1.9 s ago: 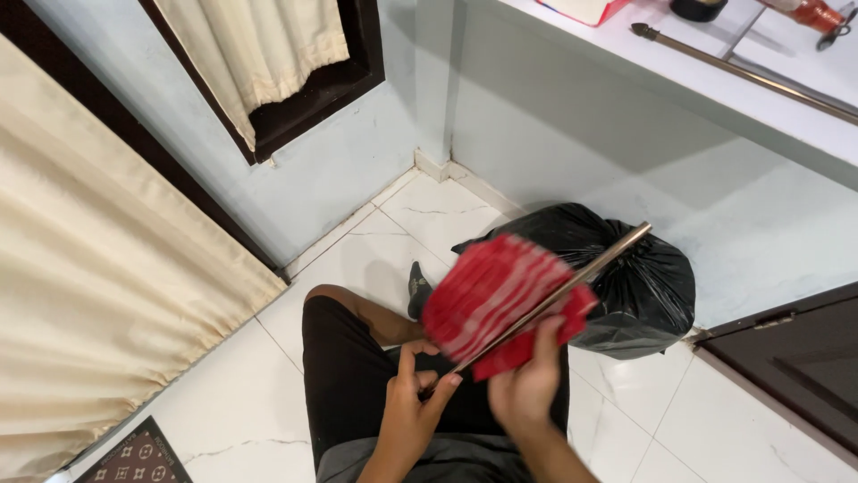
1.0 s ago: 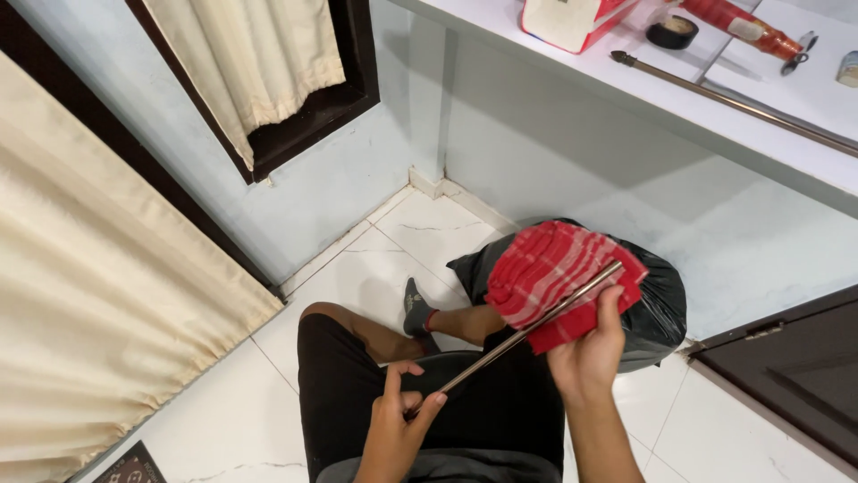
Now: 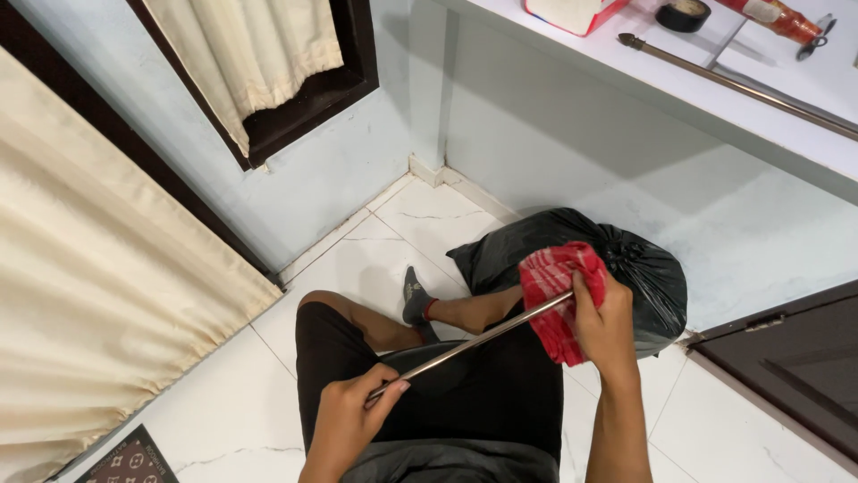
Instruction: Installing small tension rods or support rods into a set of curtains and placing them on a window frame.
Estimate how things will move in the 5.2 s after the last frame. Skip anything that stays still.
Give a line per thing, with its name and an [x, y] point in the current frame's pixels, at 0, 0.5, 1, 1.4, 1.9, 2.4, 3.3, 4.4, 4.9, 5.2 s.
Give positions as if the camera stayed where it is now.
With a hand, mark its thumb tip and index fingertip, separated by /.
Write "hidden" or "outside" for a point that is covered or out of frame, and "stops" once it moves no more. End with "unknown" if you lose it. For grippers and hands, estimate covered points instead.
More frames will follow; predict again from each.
left hand: [405, 385]/[396, 387] [393, 335]/[353, 293] [422, 358]/[430, 366] [418, 393]/[418, 409] [418, 401]/[410, 417] [406, 390]/[399, 407] [425, 395]/[419, 407] [394, 395]/[385, 406] [410, 400]/[412, 404] [415, 404]/[435, 396]
right hand: [583, 274]/[574, 259] [544, 304]/[536, 291] [519, 313]/[508, 300] [605, 263]/[581, 240] [569, 274]/[568, 266] [568, 285]/[564, 273] [599, 278]/[570, 263] [514, 326]/[526, 327] [528, 300]/[533, 303] [647, 250]/[640, 244]

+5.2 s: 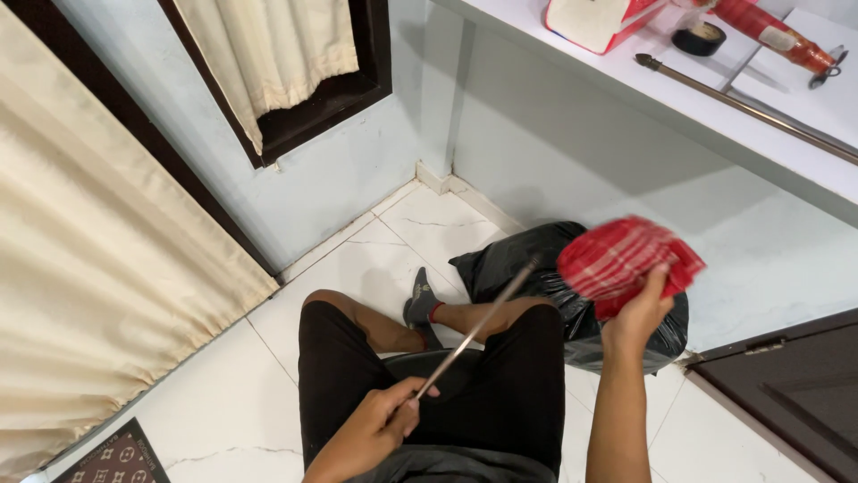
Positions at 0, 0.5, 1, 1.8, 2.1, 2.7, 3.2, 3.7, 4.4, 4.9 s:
left hand: [418, 403]/[437, 396] [425, 389]/[428, 386] [423, 386]/[436, 366] [383, 378]/[444, 368] [358, 380]/[410, 388] [357, 371]/[429, 384] [347, 378]/[432, 383] [371, 373]/[418, 374] [435, 385]/[451, 374] [438, 405]/[454, 401]
right hand: [652, 262]/[645, 256] [429, 375]/[428, 351] [451, 364]/[447, 325] [443, 352]/[447, 321] [420, 399]/[412, 364] [418, 389]/[425, 356] [430, 386]/[435, 351] [419, 386]/[427, 349] [486, 324]/[485, 301] [620, 264]/[599, 241]

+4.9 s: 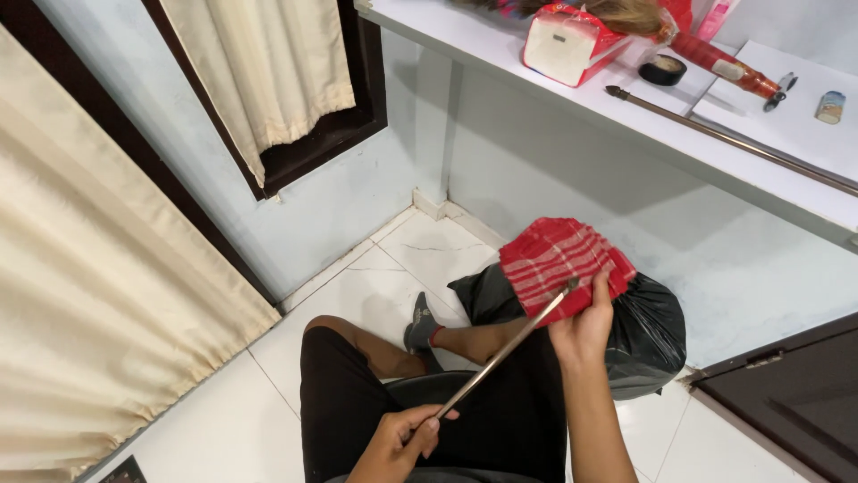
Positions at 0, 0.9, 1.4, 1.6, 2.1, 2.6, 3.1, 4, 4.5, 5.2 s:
left hand: [438, 418]/[454, 413] [438, 413]/[444, 419] [442, 417]/[442, 417] [442, 400]/[441, 401] [441, 393]/[431, 359] [441, 398]/[441, 373] [443, 388]/[440, 364] [449, 377]/[379, 332] [443, 385]/[414, 341] [392, 373]/[399, 360]
right hand: [609, 271]/[588, 249] [600, 288]/[580, 263] [629, 272]/[600, 246] [592, 286]/[569, 266] [526, 329]/[501, 305] [495, 347]/[467, 327] [488, 348]/[455, 333] [481, 363]/[454, 344] [542, 305]/[513, 290] [481, 377]/[453, 340]

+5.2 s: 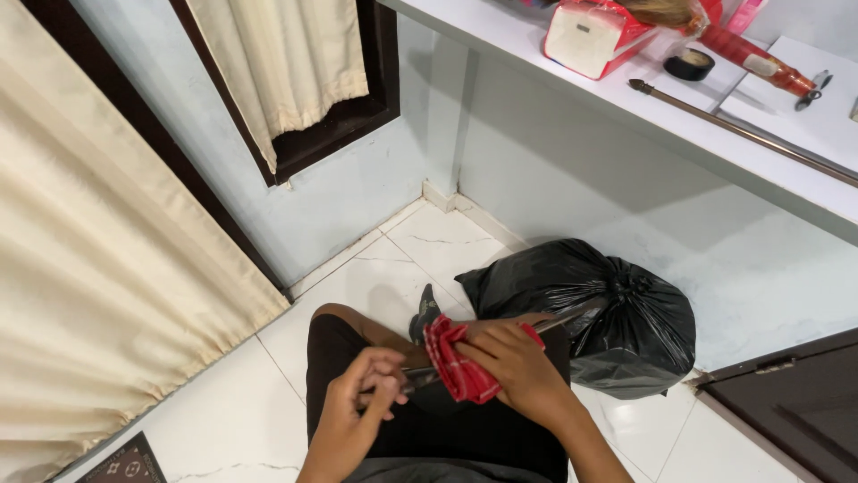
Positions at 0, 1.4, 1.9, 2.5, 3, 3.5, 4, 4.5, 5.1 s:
left hand: [396, 376]/[402, 363] [439, 379]/[432, 387] [440, 388]/[436, 362] [447, 386]/[443, 355] [439, 382]/[440, 359] [432, 398]/[437, 406] [416, 403]/[403, 432] [411, 387]/[404, 412] [413, 382]/[414, 392]
right hand: [485, 382]/[458, 344] [496, 352]/[487, 330] [480, 362]/[473, 338] [498, 346]/[487, 324] [520, 332]/[507, 308] [643, 267]/[638, 241] [593, 280]/[589, 264] [697, 310]/[726, 307] [448, 356]/[462, 323]

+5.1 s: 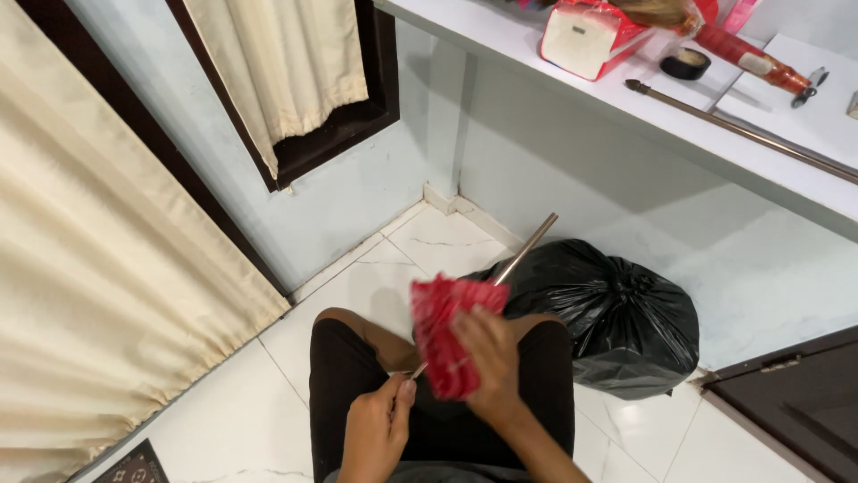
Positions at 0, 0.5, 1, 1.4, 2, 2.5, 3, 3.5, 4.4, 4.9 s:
left hand: [410, 381]/[411, 391] [417, 386]/[419, 398] [423, 389]/[419, 403] [396, 403]/[395, 417] [578, 243]/[579, 233] [654, 116]/[664, 104] [654, 86]/[647, 93] [647, 108]/[634, 102] [557, 215]/[580, 216] [455, 395]/[462, 380]
right hand: [444, 355]/[457, 320] [439, 384]/[451, 352] [445, 373]/[452, 345] [546, 282]/[565, 253] [637, 342]/[628, 330] [638, 358]/[627, 345] [638, 366]/[623, 351] [633, 369]/[621, 357] [616, 369]/[601, 356] [522, 358]/[504, 342]

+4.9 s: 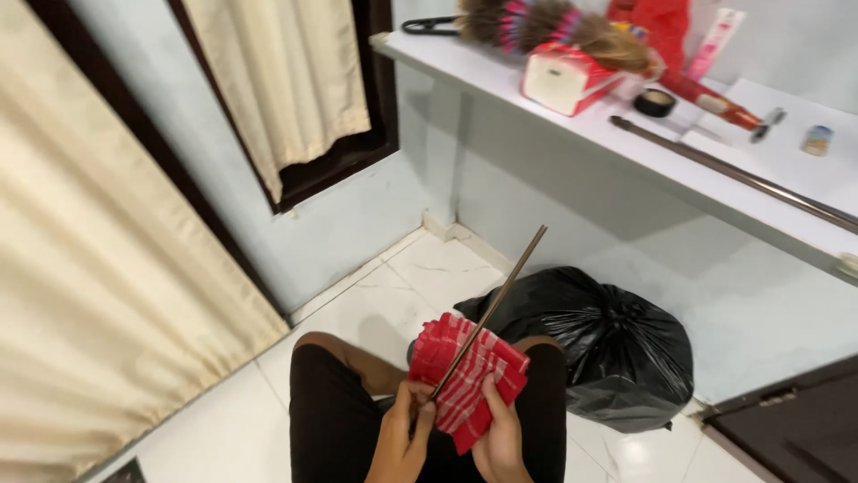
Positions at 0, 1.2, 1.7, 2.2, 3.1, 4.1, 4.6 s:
left hand: [427, 409]/[434, 393] [411, 405]/[390, 383] [428, 404]/[407, 379] [427, 408]/[406, 390] [414, 417]/[394, 399] [415, 413]/[368, 373] [422, 412]/[402, 382]
right hand: [494, 375]/[480, 360] [467, 355]/[464, 333] [469, 357]/[449, 342] [491, 319]/[476, 299] [525, 306]/[501, 287] [459, 380]/[435, 361] [462, 365]/[443, 347]

